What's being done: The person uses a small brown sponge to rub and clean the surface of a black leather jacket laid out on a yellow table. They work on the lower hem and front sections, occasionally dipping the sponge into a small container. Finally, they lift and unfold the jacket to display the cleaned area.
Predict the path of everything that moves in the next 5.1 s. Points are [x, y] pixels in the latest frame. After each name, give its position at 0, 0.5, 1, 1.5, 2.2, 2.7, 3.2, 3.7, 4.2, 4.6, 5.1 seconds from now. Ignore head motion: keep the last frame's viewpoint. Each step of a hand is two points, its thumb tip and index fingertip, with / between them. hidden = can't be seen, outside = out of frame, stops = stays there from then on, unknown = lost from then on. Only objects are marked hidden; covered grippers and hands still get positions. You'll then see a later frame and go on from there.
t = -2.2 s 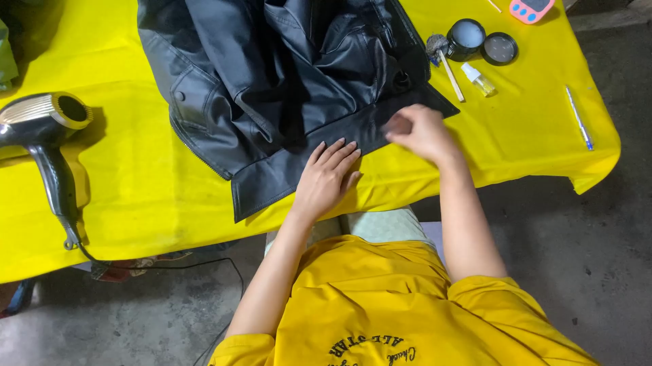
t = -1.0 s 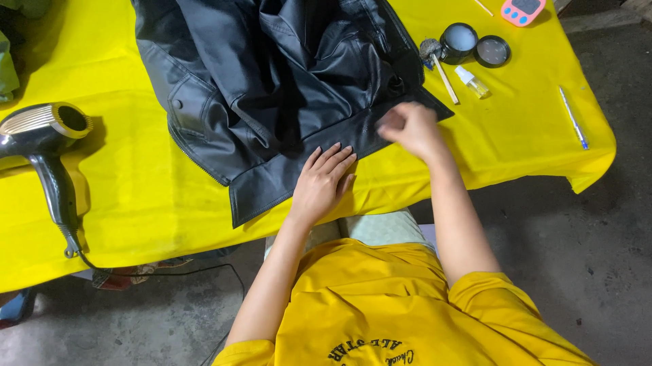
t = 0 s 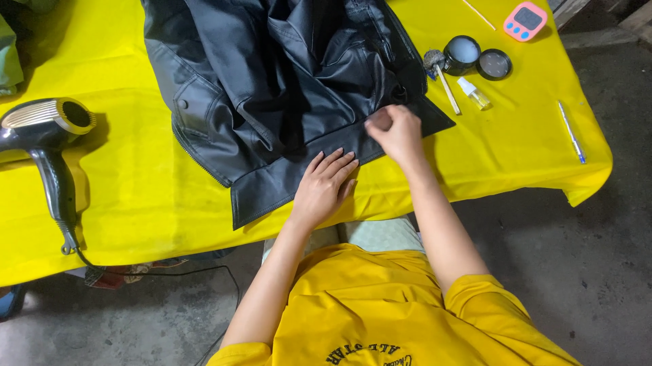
small brown sponge: [380, 121] [393, 134] [378, 152] [421, 129] [424, 103] [415, 109] [406, 109] [391, 114] [398, 110] [474, 100] [425, 106]
left hand: [354, 180]/[358, 163] [354, 181]/[357, 164] [350, 160]/[353, 152] [351, 162]/[356, 145] [350, 163]/[357, 145] [388, 140]/[389, 101] [389, 141]/[383, 97] [388, 143]/[382, 99] [390, 142]/[383, 98] [387, 142]/[383, 100] [403, 141]/[398, 91]
right hand: [368, 124]/[380, 116] [385, 144]/[392, 133] [369, 162]/[374, 144] [408, 139]/[416, 127] [414, 109]/[428, 99] [403, 109]/[421, 101] [397, 110]/[409, 104] [381, 122]/[391, 109] [386, 118]/[393, 106] [453, 101]/[479, 93] [414, 108]/[427, 102]

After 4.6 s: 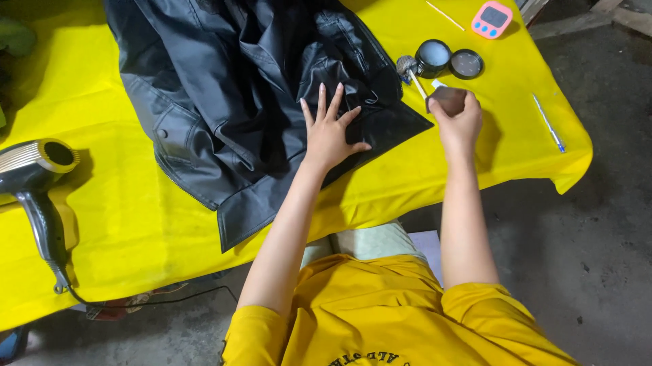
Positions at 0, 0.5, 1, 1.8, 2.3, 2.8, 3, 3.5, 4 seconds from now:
small brown sponge: [448, 101] [402, 110] [391, 106] [446, 100] [418, 116] [429, 120] [428, 121] [411, 103] [386, 115]
left hand: [368, 150]/[360, 109] [384, 146]/[375, 98] [386, 146]/[373, 96] [383, 182]/[375, 158] [378, 184]/[372, 165] [378, 183]/[373, 166] [377, 184]/[373, 166] [378, 184]/[373, 166] [330, 165]/[325, 143]
right hand: [428, 103]/[453, 93] [393, 113]/[405, 106] [384, 117]/[392, 103] [432, 102]/[443, 99] [409, 127]/[414, 117] [424, 131]/[426, 118] [421, 135]/[425, 123] [405, 113]/[413, 99] [380, 124]/[390, 112]

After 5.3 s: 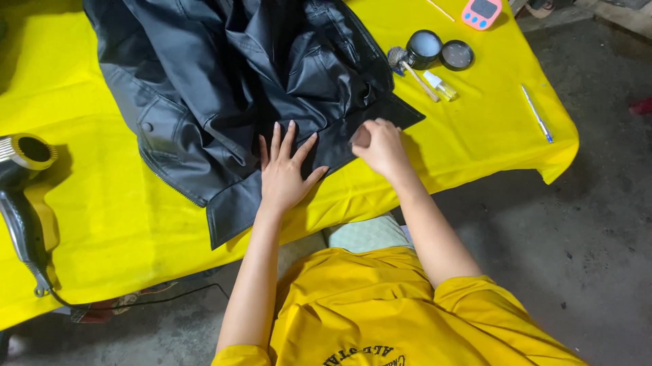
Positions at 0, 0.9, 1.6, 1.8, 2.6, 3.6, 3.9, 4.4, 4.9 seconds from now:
small brown sponge: [361, 137] [353, 122] [430, 38] [428, 38] [433, 32] [323, 132] [319, 131] [334, 127] [351, 122]
left hand: [326, 169]/[316, 136] [327, 168]/[318, 134] [329, 162]/[317, 132] [329, 163]/[318, 131] [329, 162]/[318, 131] [326, 186]/[328, 171] stops
right hand: [352, 148]/[361, 133] [344, 134]/[349, 119] [423, 41]/[435, 35] [423, 44]/[438, 36] [422, 33]/[437, 27] [317, 143]/[323, 128] [311, 142]/[318, 128] [325, 137]/[333, 125] [341, 131]/[349, 121]

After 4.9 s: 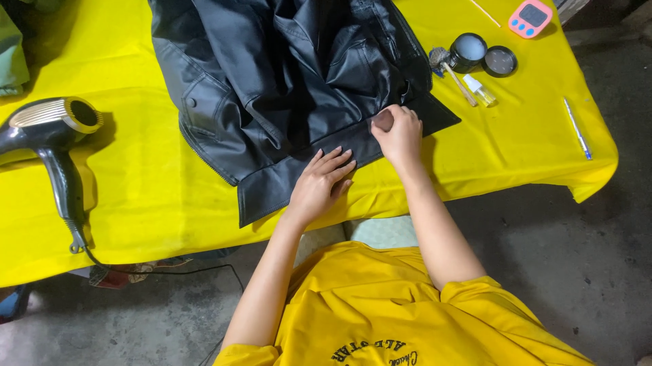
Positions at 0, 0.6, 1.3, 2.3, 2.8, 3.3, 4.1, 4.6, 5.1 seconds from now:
small brown sponge: [383, 120] [384, 139] [362, 143] [376, 139] [359, 145] [354, 147] [460, 69] [477, 42] [473, 42]
left hand: [351, 182]/[356, 165] [349, 181]/[354, 167] [344, 165]/[338, 129] [343, 164]/[338, 127] [343, 166]/[338, 128] [343, 165]/[337, 128] [345, 161]/[337, 125] [350, 152]/[344, 118] [353, 146]/[348, 110]
right hand: [372, 128]/[381, 118] [376, 151]/[382, 138] [354, 155]/[357, 141] [369, 153]/[373, 136] [352, 157]/[353, 142] [345, 160]/[348, 142] [445, 86]/[459, 56] [477, 46]/[476, 43] [476, 51]/[472, 54]

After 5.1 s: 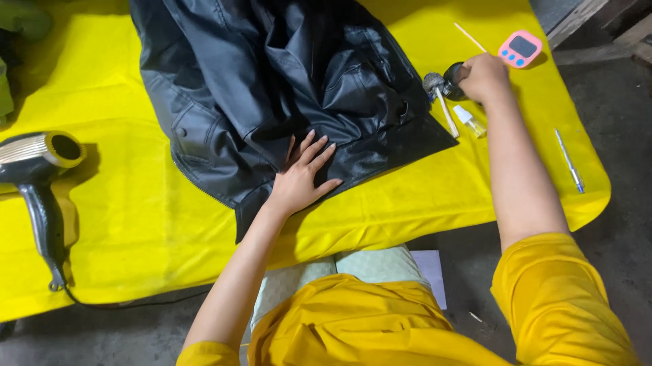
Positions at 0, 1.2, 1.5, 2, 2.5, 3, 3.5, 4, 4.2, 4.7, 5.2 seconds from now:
small brown sponge: [463, 73] [329, 166] [329, 162] [320, 173] [360, 175] [359, 175] [351, 181] [349, 179] [339, 190] [334, 191] [325, 180]
left hand: [341, 179]/[336, 144] [305, 201]/[298, 163] [303, 205]/[296, 164] [297, 214]/[291, 174] [289, 219]/[277, 185] stops
right hand: [465, 82]/[462, 85] [322, 177]/[327, 154] [327, 176]/[327, 152] [320, 186]/[314, 163] [357, 191]/[358, 168] [354, 189]/[362, 164] [347, 194]/[351, 169] [344, 194]/[349, 169] [335, 206]/[335, 182] [328, 207]/[330, 180] [321, 196]/[322, 170]

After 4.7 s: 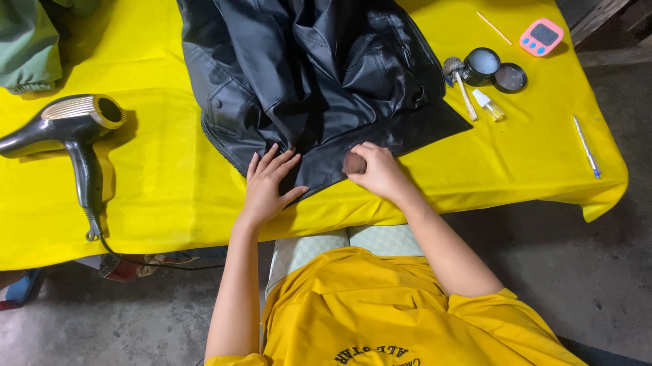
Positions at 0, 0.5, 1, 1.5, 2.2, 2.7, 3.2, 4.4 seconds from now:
small brown sponge: [354, 164] [344, 155] [360, 107] [363, 113] [366, 134] [343, 138] [353, 116] [358, 124]
black leather jacket: [315, 87] [315, 87] [317, 79] stops
left hand: [308, 189]/[300, 156] [309, 189]/[301, 156] [314, 171]/[302, 136] [304, 165]/[299, 139] [300, 164]/[287, 132] stops
right hand: [347, 179]/[350, 154] [340, 170]/[342, 146] [350, 113]/[367, 90] [353, 124]/[366, 102] [358, 148]/[371, 128] [337, 152]/[340, 128] [345, 125]/[356, 108] [353, 135]/[356, 118]

